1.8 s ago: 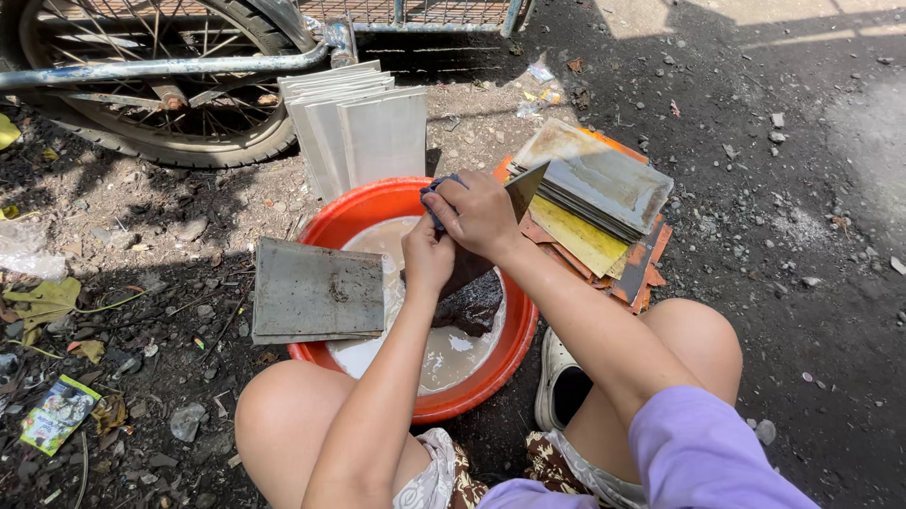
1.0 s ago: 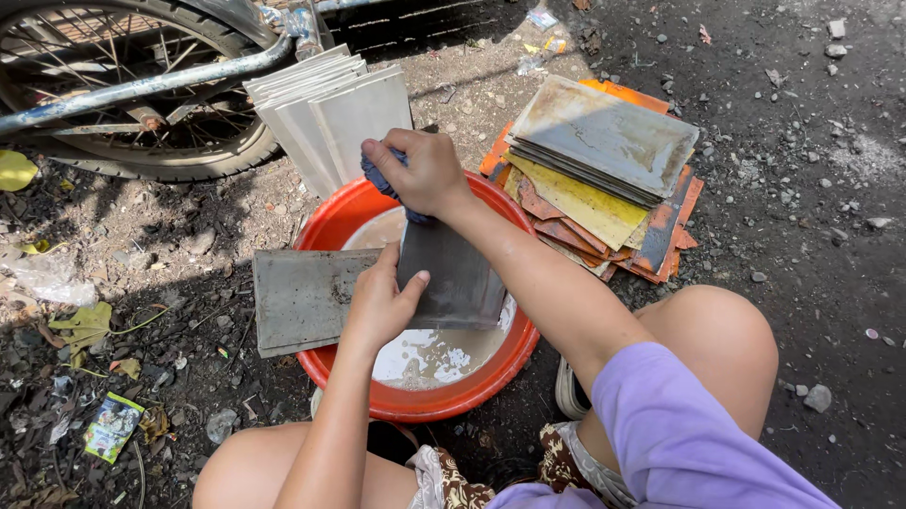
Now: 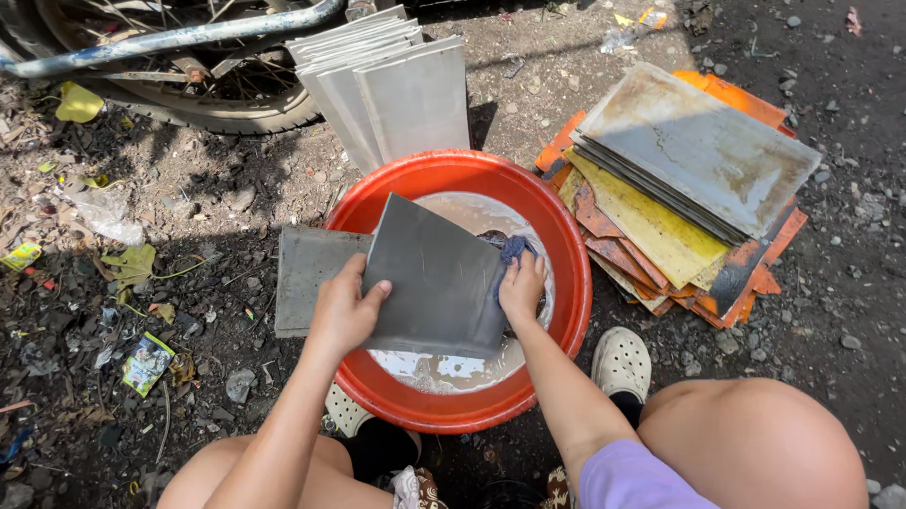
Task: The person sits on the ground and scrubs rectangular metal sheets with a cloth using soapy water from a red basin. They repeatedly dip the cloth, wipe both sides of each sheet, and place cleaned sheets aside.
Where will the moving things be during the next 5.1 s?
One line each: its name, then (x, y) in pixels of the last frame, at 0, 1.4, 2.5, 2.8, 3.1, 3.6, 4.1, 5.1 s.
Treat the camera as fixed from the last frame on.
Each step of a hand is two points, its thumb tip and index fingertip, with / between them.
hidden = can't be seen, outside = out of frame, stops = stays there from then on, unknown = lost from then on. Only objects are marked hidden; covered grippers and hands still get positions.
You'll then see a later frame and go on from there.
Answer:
blue cloth: (510, 260) (471, 267) (487, 361) (480, 364) (453, 384) (370, 293) (378, 290) (437, 277)
gray metal sheet: (433, 280) (396, 120) stops
gray metal sheet: (314, 276) (314, 276) (344, 302) (345, 306) (368, 297) (321, 302) (407, 297) (387, 291)
left hand: (389, 288)/(378, 268) (320, 232)/(314, 208) (325, 322)/(290, 314) (325, 323)/(299, 321) (333, 301)/(324, 304) (283, 289)/(278, 294) (352, 302)/(336, 284) (361, 303)/(337, 287)
right hand: (517, 263)/(523, 257) (474, 280)/(469, 261) (499, 378)/(490, 363) (481, 388)/(476, 357) (462, 394)/(453, 373) (391, 314)/(382, 289) (375, 298)/(368, 270) (432, 282)/(440, 260)

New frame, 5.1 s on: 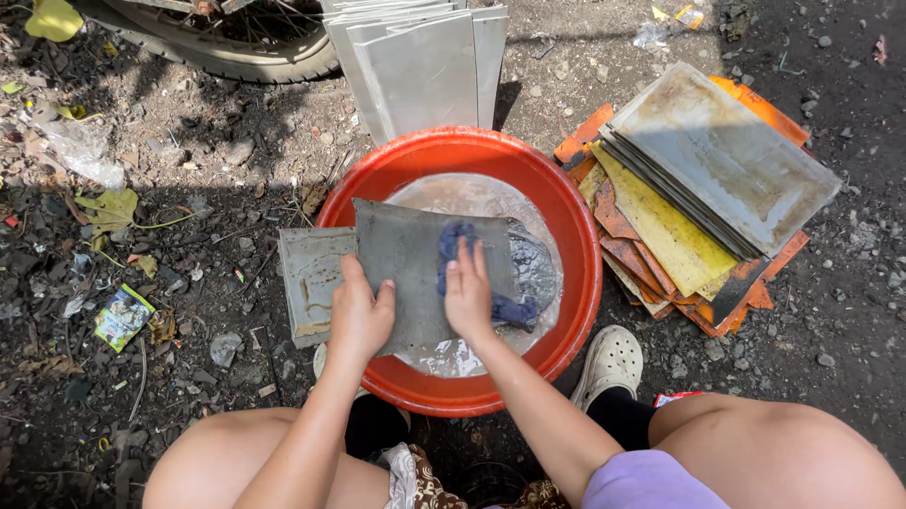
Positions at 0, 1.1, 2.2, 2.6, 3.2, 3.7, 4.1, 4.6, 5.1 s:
blue cloth: (460, 254) (460, 228) (510, 279) (494, 312) (498, 342) (503, 371) (423, 294) (401, 282) (470, 221)
gray metal sheet: (428, 276) (430, 267) (432, 279) (432, 279) (438, 264) (441, 279) (444, 292) (445, 274) (434, 282)
left hand: (387, 281)/(360, 261) (390, 276)/(361, 255) (379, 282)/(356, 260) (378, 284)/(354, 260) (384, 272)/(356, 246) (391, 276)/(365, 244) (394, 281)/(368, 254) (387, 283)/(365, 251) (378, 277)/(348, 234)
right hand: (455, 260)/(464, 237) (456, 244)/(468, 220) (500, 308)/(501, 279) (499, 336)/(493, 309) (483, 361)/(465, 326) (512, 364)/(488, 360) (452, 291)/(433, 271) (423, 323)/(423, 278) (471, 236)/(468, 213)

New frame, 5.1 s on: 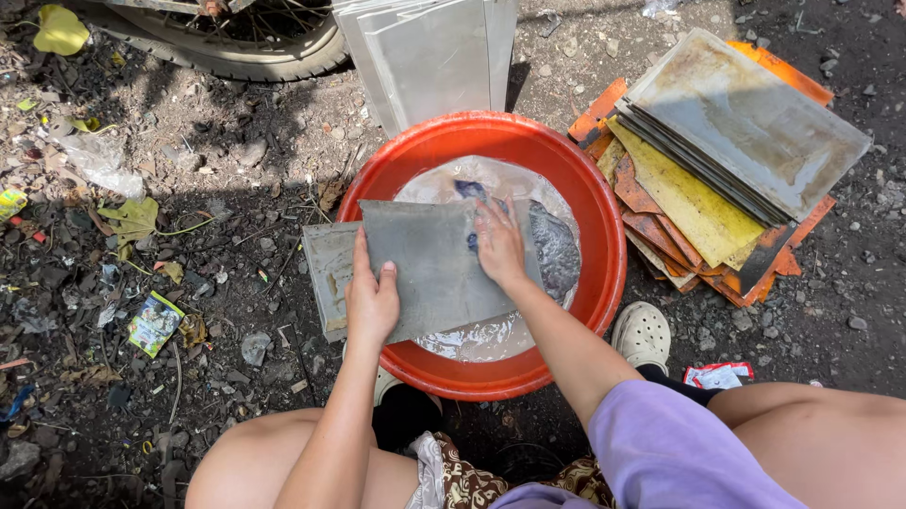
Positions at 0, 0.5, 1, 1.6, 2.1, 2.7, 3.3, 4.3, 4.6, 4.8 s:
blue cloth: (473, 209) (449, 222) (427, 238) (427, 228) (440, 247) (446, 231) (439, 251) (524, 230) (532, 288) (519, 332)
gray metal sheet: (442, 266) (444, 257) (451, 247) (453, 251) (452, 253) (450, 254) (442, 253) stops
left hand: (388, 264)/(357, 224) (390, 261)/(356, 220) (389, 260)/(356, 219) (393, 258)/(361, 216) (394, 257)/(361, 213) (394, 255)/(362, 210) (388, 256)/(356, 212) (385, 252)/(353, 207) (384, 255)/(353, 214) (369, 246)/(355, 225)
right hand: (474, 224)/(470, 202) (452, 236)/(460, 211) (434, 260)/(440, 238) (438, 256)/(440, 230) (449, 270)/(452, 246) (453, 250)/(455, 232) (447, 279)/(448, 263) (513, 242)/(517, 231) (527, 304)/(529, 294) (520, 335)/(517, 328)

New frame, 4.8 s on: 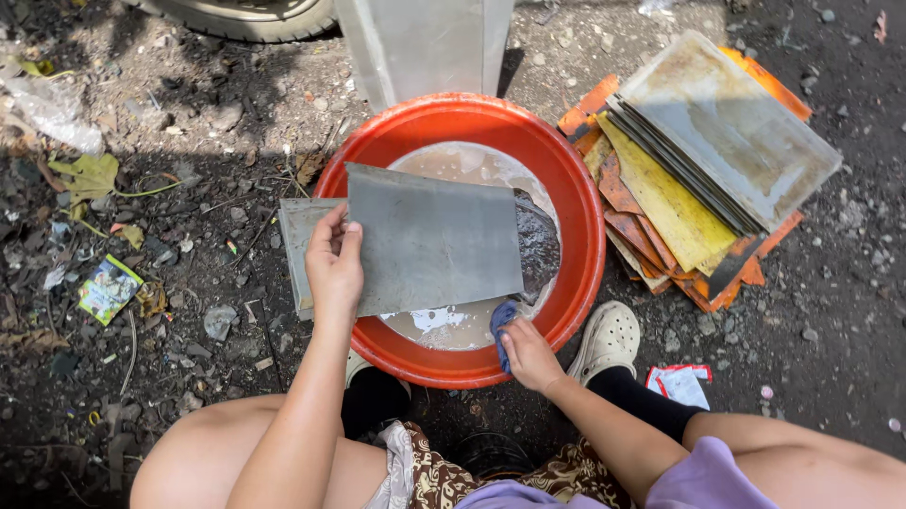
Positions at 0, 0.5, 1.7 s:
blue cloth: (503, 325) hidden (412, 204)
gray metal sheet: (433, 240) (448, 247) (448, 252)
left hand: (359, 226)/(346, 202) (376, 253)/(373, 220) (385, 222)/(398, 196)
right hand: (503, 329)/(500, 321) (484, 340)/(463, 319) (409, 197)/(406, 171)

